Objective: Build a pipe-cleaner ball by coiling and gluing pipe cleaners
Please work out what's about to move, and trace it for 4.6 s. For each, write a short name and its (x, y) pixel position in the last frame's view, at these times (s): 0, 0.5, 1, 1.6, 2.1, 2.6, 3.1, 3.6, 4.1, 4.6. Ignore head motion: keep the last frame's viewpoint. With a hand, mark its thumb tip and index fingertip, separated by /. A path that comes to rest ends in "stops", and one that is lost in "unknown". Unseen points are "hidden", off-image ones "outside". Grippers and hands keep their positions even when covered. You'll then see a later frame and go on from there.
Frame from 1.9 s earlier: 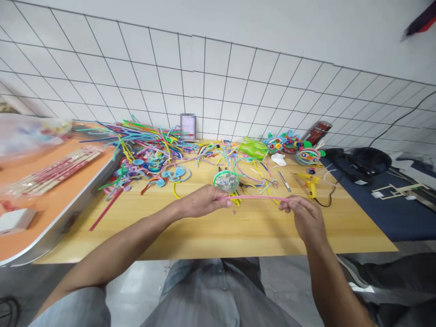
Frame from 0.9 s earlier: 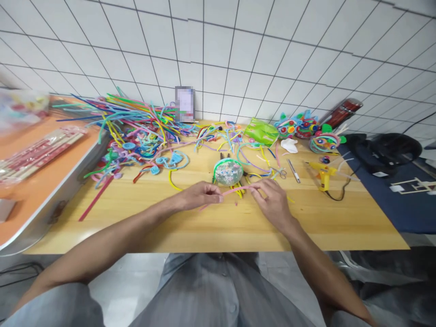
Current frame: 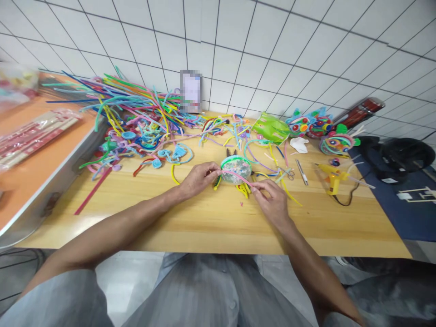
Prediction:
pink pipe cleaner: (240, 177) (240, 175) (256, 165) (260, 179) (261, 186) (267, 195) (250, 188) (258, 168) (258, 173) (256, 170)
left hand: (221, 172)/(220, 176) (225, 176)/(219, 181) (249, 182)/(237, 188) (267, 203)/(255, 203) (269, 209)/(255, 209) (269, 208)/(257, 205) (264, 194)/(256, 192) (268, 182)/(258, 179) (274, 179)/(262, 181) (269, 159)/(255, 167)
right hand: (253, 187)/(249, 187) (257, 186)/(253, 186) (262, 184)/(255, 182) (267, 181)/(259, 181) (269, 187)/(258, 181) (273, 204)/(273, 169) (262, 191)/(250, 187) (261, 178)/(256, 189) (259, 180)/(256, 194) (274, 180)/(263, 192)

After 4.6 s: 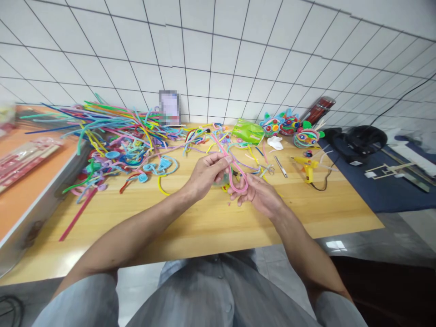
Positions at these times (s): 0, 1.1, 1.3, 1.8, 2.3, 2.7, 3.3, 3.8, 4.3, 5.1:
pink pipe cleaner: (230, 169) (225, 159) (225, 159) (225, 161) (225, 162) (229, 164) (236, 169) (237, 184) (242, 194) (253, 194)
left hand: (237, 157)/(230, 166) (231, 155)/(225, 163) (231, 156)/(224, 163) (241, 171)/(234, 180) (239, 169)/(232, 178) (238, 166)/(231, 174) (243, 176)/(234, 184) (246, 182)/(243, 186) (250, 192)/(249, 200) (251, 210)/(248, 213)
right hand: (246, 175)/(241, 188) (243, 181)/(243, 189) (242, 182)/(242, 192) (245, 180)/(241, 190) (242, 185)/(243, 188) (239, 191)/(240, 193) (238, 200)/(235, 197) (242, 199)/(239, 193) (246, 184)/(243, 189) (259, 181)/(258, 188)

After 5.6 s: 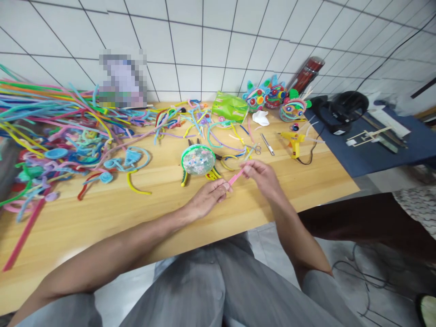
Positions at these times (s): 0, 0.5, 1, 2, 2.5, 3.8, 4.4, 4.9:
pink pipe cleaner: (236, 177) (237, 182) (240, 180) (192, 104) (186, 102) (198, 113) (197, 115) (190, 111)
yellow-handled pliers: (225, 163) (225, 163) (224, 160) (201, 110) (190, 104) (194, 108) (193, 109) (183, 104)
left hand: (234, 185)/(231, 194) (237, 188)/(230, 196) (238, 184)/(232, 194) (194, 110)/(198, 127) (186, 104)/(197, 120) (197, 112)/(198, 133) (197, 114)/(201, 133) (197, 107)/(195, 131)
right hand: (243, 166)/(240, 167) (258, 146)/(258, 147) (223, 165)/(224, 157) (226, 126)/(217, 129) (218, 125)/(211, 128) (214, 125)/(211, 135) (213, 124)/(210, 138) (212, 123)/(204, 132)

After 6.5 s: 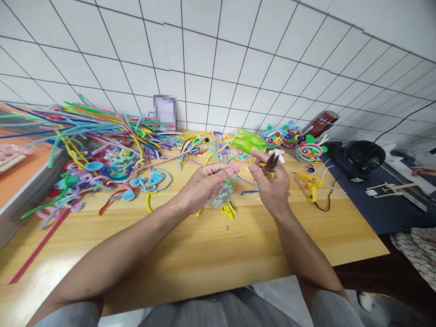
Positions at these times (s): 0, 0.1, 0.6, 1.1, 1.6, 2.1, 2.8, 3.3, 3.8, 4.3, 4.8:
pink pipe cleaner: (237, 167) (238, 168) (236, 169) (222, 153) (221, 156) (207, 156) (222, 155) (227, 161) (231, 167) stops
yellow-handled pliers: (269, 166) (266, 167) (260, 164) (240, 169) (237, 178) (231, 175) (239, 170) stops
left hand: (240, 169)/(236, 175) (241, 169)/(236, 176) (241, 170)/(239, 173) (229, 156)/(226, 163) (233, 161)/(229, 169) (232, 160)/(225, 167) (231, 159)/(225, 168) (239, 165)/(232, 174) (244, 169)/(232, 183) (246, 169)/(234, 180) (247, 168)/(233, 178)
right hand: (250, 165)/(249, 154) (247, 165)/(244, 161) (242, 165)/(241, 162) (236, 175)/(229, 174) (237, 185)/(231, 190) (223, 187)/(223, 176) (240, 173)/(235, 186) (242, 173)/(235, 183) (242, 173)/(236, 184) (242, 172)/(234, 182) (241, 171)/(233, 182)

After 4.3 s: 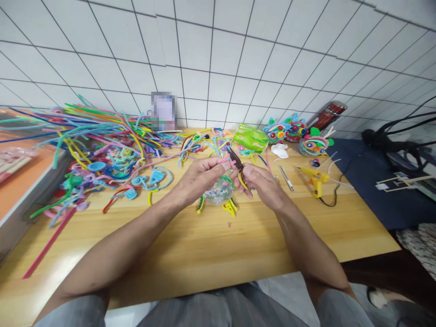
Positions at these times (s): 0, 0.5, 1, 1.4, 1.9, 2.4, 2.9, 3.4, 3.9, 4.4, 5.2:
pink pipe cleaner: (230, 163) (230, 163) (228, 162) (228, 164) (249, 187) (254, 215) (244, 217) (242, 214) (243, 215) (238, 222) (238, 239)
yellow-handled pliers: (240, 168) (240, 168) (239, 165) (241, 170) (293, 195) (292, 200) stops
left hand: (244, 164)/(232, 177) (245, 164)/(232, 174) (242, 164)/(232, 174) (244, 167)/(231, 179) (257, 198)/(251, 202) (256, 220)/(252, 226) (244, 219)/(240, 225) (243, 218)/(239, 224) (242, 216)/(241, 221) (244, 222)/(241, 226) (243, 222)/(244, 224)
right hand: (241, 168)/(234, 179) (240, 167)/(232, 179) (239, 166)/(238, 182) (241, 171)/(233, 181) (291, 197)/(290, 197) (260, 205)/(255, 204) (247, 206)/(247, 209) (244, 207)/(245, 208) (246, 211)/(250, 216) (262, 199)/(264, 208) (237, 235)/(234, 247)

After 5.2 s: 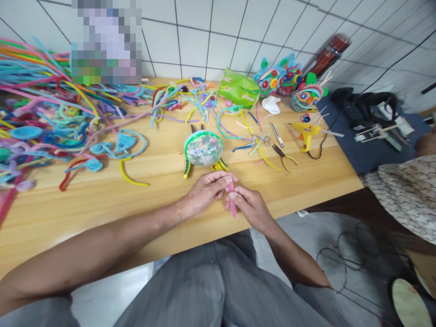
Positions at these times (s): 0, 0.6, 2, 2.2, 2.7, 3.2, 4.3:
pink pipe cleaner: (232, 196) (231, 188) (241, 203) (238, 203) (235, 185) (233, 180) (245, 182)
yellow-handled pliers: (283, 156) (283, 156) (283, 156) (283, 156) (283, 155) (307, 163) (255, 201)
left hand: (236, 178)/(236, 182) (234, 177)/(231, 182) (240, 208)/(237, 214) (236, 204)/(232, 212) (235, 189)/(227, 200) (236, 185)/(230, 191) (245, 185)/(247, 185)
right hand: (230, 193)/(228, 204) (233, 197)/(230, 206) (246, 204)/(244, 207) (242, 203)/(241, 205) (286, 161)/(292, 156) (318, 166)/(296, 163) (265, 211)/(245, 206)

